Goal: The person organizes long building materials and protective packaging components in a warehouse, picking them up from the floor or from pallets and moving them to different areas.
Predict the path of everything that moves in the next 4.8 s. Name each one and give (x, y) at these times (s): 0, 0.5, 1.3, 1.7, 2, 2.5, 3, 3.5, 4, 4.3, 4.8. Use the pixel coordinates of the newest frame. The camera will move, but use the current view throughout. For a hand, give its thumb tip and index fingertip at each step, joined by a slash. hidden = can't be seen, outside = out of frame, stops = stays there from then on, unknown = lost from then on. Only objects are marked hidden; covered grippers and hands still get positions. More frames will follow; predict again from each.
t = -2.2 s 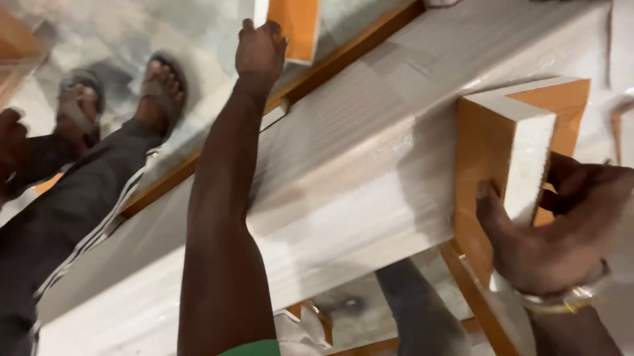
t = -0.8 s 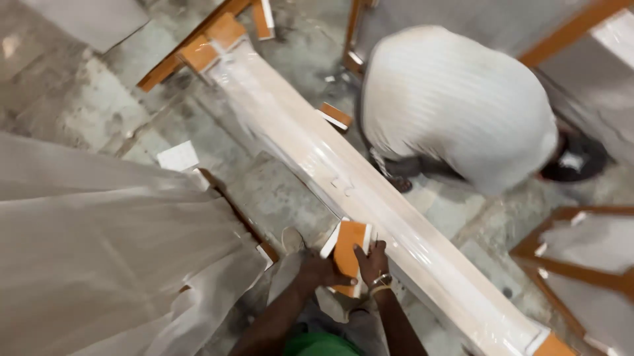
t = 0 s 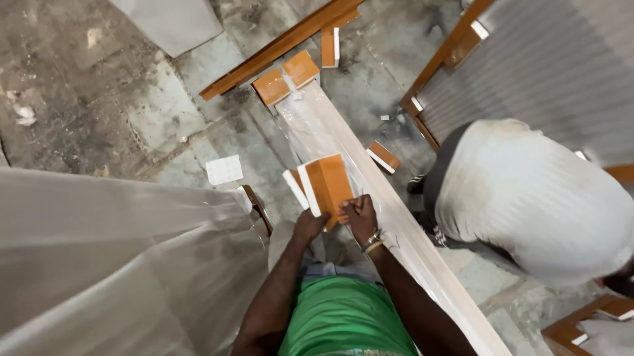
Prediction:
orange foam-lined corner protector: (298, 188) (255, 78) hidden hidden hidden hidden hidden hidden hidden hidden hidden
orange foam-lined corner protector: (328, 185) (284, 97) hidden hidden hidden hidden hidden hidden hidden hidden hidden
orange foam-lined corner protector: (382, 157) (382, 157) (382, 157) (385, 157) (373, 118) hidden hidden hidden hidden hidden hidden
left hand: (328, 215)/(324, 215) (276, 106)/(270, 104) (312, 68)/(302, 52) (310, 73)/(302, 56) (310, 73)/(302, 56) (310, 71)/(301, 54) (311, 70)/(302, 56) (313, 69)/(304, 52) (312, 63)/(317, 52) (324, 80)/(331, 79) (326, 77)/(328, 80)
right hand: (347, 205)/(356, 205) (352, 214)/(358, 219) (378, 158)/(383, 158) (372, 160)/(376, 158) (369, 125)/(378, 122) (340, 47)/(339, 55) (342, 59)/(335, 63) (333, 73)/(332, 78) (326, 76)/(325, 80) stops

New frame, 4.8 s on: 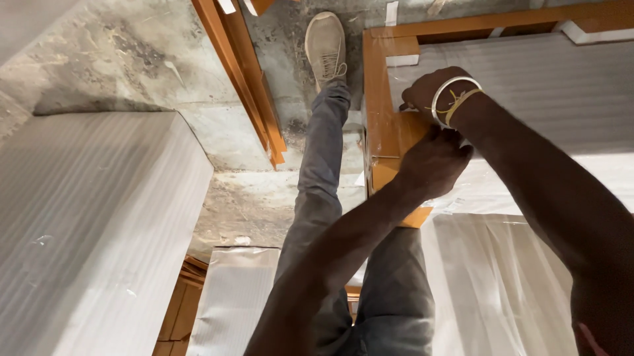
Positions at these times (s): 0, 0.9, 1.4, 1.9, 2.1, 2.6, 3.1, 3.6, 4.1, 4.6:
taped orange corner cap: (396, 153) (396, 153) (396, 153) (396, 153) (396, 153) (396, 153) (396, 153) (396, 153) (396, 153) (389, 164)
left hand: (456, 160)/(460, 150) (462, 160)/(466, 153) (456, 166)/(460, 126) (378, 157)/(389, 138) (380, 158)/(389, 139) (404, 161)/(406, 139) (435, 190)/(454, 176) (425, 202)/(445, 182) (432, 205)/(453, 187) (424, 208)/(451, 191)
right hand: (423, 102)/(416, 100) (420, 107)/(414, 102) (483, 74)/(481, 75) (463, 162)/(456, 158) (470, 170)/(465, 163) (441, 245)/(429, 238) (442, 224)/(449, 217) (438, 212)/(444, 207) (427, 223)/(426, 221) (411, 214)/(409, 214)

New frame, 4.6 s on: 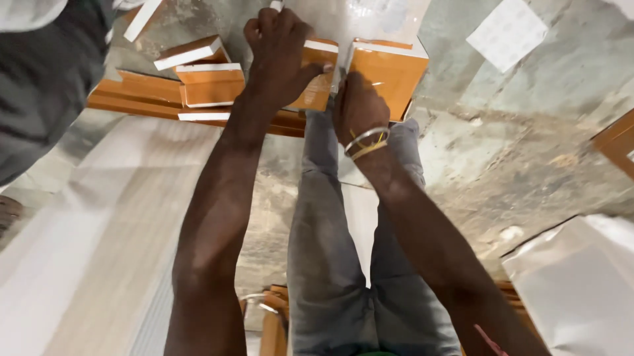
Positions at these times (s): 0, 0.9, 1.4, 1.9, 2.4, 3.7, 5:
taped orange corner cap: (307, 77) (285, 82) (269, 83) (267, 86) (208, 1) (190, 106) hidden
left hand: (330, 71)/(312, 32) (336, 77)/(325, 45) (327, 81)/(312, 53) (357, 113)/(357, 85) (337, 49)/(319, 33) (322, 130)/(305, 123) (420, 88)/(409, 47)
right hand: (340, 86)/(350, 85) (342, 135)/(348, 129) (328, 175)/(328, 171) (345, 159)/(342, 157) (306, 127)/(298, 125) (304, 187)/(301, 183) (428, 84)/(421, 86)

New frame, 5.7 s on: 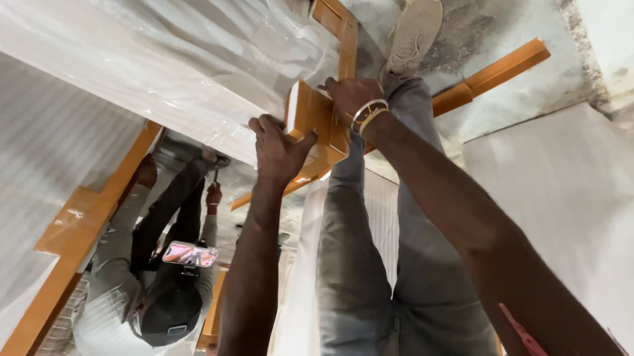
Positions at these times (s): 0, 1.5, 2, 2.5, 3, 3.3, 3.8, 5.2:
taped orange corner cap: (315, 129) (315, 193) (336, 186) (365, 154) (415, 55) (343, 69) (299, 44) (421, 137)
left hand: (315, 134)/(279, 124) (285, 252)/(279, 237) (293, 261)/(285, 244) (295, 242)/(279, 228) (325, 168)/(339, 149) (301, 179)/(339, 155) (279, 156)/(301, 132) (321, 257)/(322, 248)
right hand: (332, 94)/(332, 90) (369, 123)/(381, 119) (250, 189)/(258, 179) (264, 183)/(266, 176) (263, 183)/(263, 175) (250, 193)/(253, 183) (243, 179)/(239, 172) (295, 142)/(300, 136)

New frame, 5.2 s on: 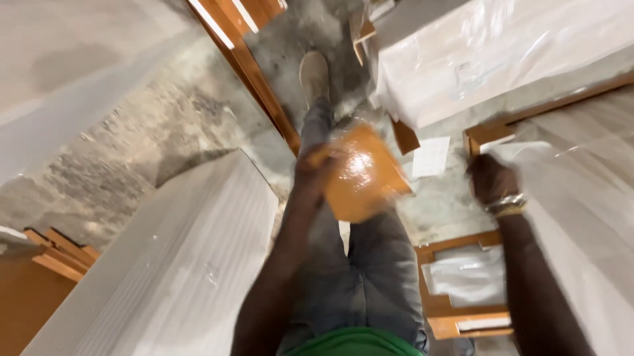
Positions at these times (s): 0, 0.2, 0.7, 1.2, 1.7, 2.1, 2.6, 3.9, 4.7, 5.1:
taped orange corner cap: (359, 173) (307, 122) (209, 109) (209, 109) (209, 109) (209, 109) hidden hidden hidden hidden
left hand: (337, 155)/(335, 147) (251, 141)/(256, 131) (280, 199)/(275, 197) (218, 211)/(220, 214) (280, 215)/(279, 213) (339, 188)/(330, 193) (419, 206)/(413, 201) outside unknown
right hand: (473, 164)/(472, 165) (448, 226)/(444, 224) (440, 242)/(438, 239) (415, 253)/(417, 248) (401, 261)/(399, 258) (456, 246)/(455, 242) (598, 206)/(590, 198) outside outside unknown

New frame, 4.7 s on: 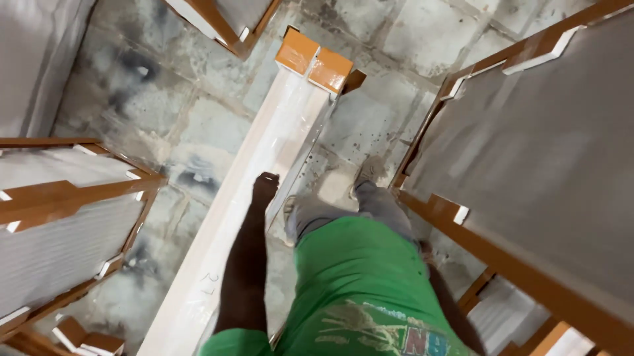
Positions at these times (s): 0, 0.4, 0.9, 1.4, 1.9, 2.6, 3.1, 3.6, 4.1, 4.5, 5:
left hand: (279, 175)/(275, 179) (332, 188)/(330, 199) (319, 124)/(322, 131) (326, 67)/(331, 75) (307, 38)/(300, 55) (315, 67)/(311, 83) (319, 62)/(316, 77) (321, 55)/(317, 73) (320, 54)/(316, 71) (320, 53)/(315, 68) (301, 50)/(299, 71)
right hand: (408, 238)/(410, 246) (462, 80)/(460, 84) (471, 81)/(472, 83) outside outside (299, 67)/(297, 70) (294, 69)/(293, 72) (298, 65)/(298, 71) (303, 65)/(300, 70) (301, 61)/(299, 66) (258, 44)/(260, 48)

